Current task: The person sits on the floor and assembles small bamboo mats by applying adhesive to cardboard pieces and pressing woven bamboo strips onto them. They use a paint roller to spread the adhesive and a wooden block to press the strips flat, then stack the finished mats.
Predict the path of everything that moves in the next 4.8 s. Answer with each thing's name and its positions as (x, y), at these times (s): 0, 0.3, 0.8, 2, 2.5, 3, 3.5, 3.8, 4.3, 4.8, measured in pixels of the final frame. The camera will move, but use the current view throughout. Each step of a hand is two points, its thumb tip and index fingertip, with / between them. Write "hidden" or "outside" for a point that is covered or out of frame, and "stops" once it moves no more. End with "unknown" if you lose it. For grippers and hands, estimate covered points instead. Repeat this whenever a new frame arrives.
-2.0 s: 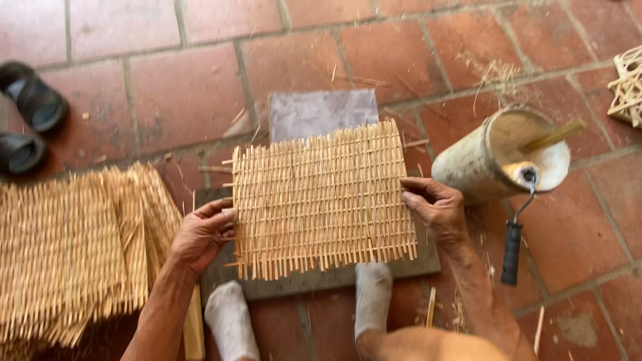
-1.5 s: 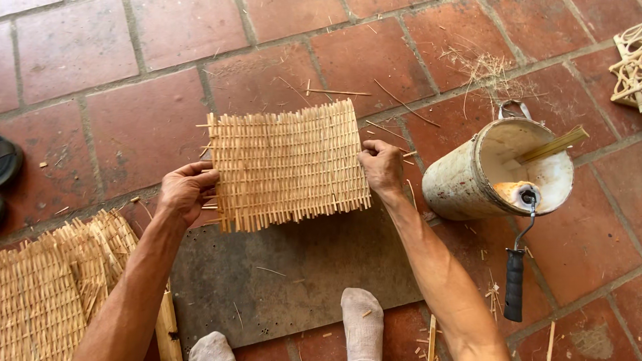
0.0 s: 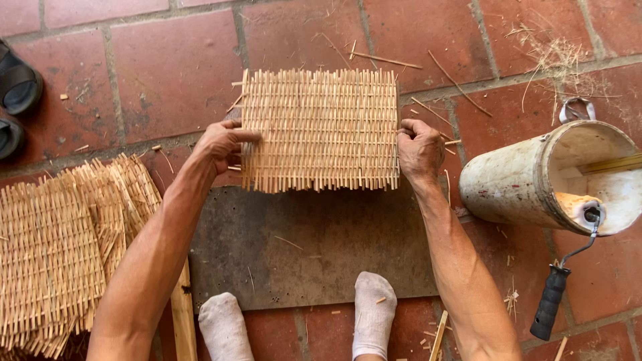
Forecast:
woven bamboo mat: (320, 130) (318, 129) (309, 161) (336, 192) (340, 195) (346, 200) (339, 204) (332, 206) (332, 206) (328, 204)
left hand: (258, 137)/(255, 127) (261, 134)/(261, 128) (252, 165)/(252, 158) (276, 210)/(277, 202) (278, 225)/(277, 211) (283, 221)/(283, 212) (279, 222)/(279, 214) (277, 225)/(277, 216) stops
right hand: (403, 132)/(404, 122) (400, 132)/(402, 123) (401, 178)/(401, 170) (409, 207)/(415, 201) (412, 205)/(418, 201) (416, 211)/(423, 203) (413, 211)/(420, 204) (409, 211)/(415, 203) (410, 210)/(415, 200) (409, 202)/(414, 194)

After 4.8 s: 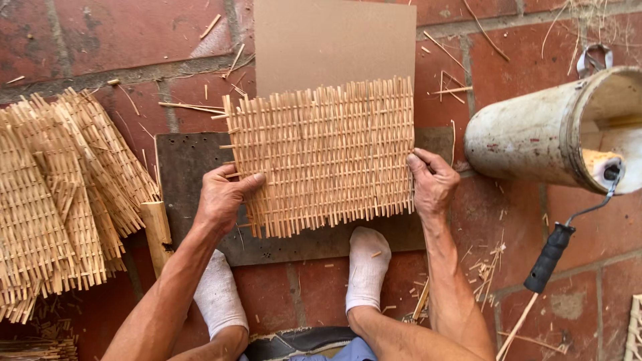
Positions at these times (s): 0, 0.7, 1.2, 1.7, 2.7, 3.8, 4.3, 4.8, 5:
woven bamboo mat: (323, 155) (347, 110) (262, 64) (303, 57) (301, 77) (305, 75) (304, 107) (304, 111) (315, 102)
left hand: (261, 175)/(261, 166) (245, 155)/(244, 134) (0, 234)/(2, 174) (171, 139)/(171, 113) (230, 92)/(226, 81) (231, 84)/(229, 79) (231, 119)/(228, 109) (224, 115)/(224, 107) (215, 107)/(221, 104)
right hand: (411, 155)/(416, 147) (465, 112)/(467, 97) (491, 37)/(486, 17) (470, 67)/(480, 50) (390, 75)/(394, 71) (395, 73)/(397, 67) (394, 111)/(397, 112) (396, 120)/(394, 114) (428, 94)/(436, 63)

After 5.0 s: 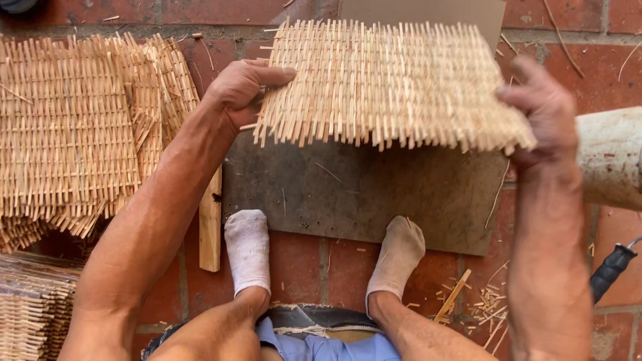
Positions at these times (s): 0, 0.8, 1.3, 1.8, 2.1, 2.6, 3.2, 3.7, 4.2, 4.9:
woven bamboo mat: (386, 82) (364, 94) (178, 48) outside outside outside (28, 334) (40, 324) (31, 320) (36, 317)
left hand: (289, 72)/(293, 70) (206, 124)/(206, 102) outside outside outside outside outside outside outside outside
right hand: (505, 90)/(515, 63) (543, 86)/(551, 50) outside (78, 114)/(57, 97) (41, 232)/(22, 223) (83, 298)/(81, 277) (57, 252)/(57, 250) (69, 244)/(71, 244) (47, 251)/(57, 250) (63, 240)/(65, 235)

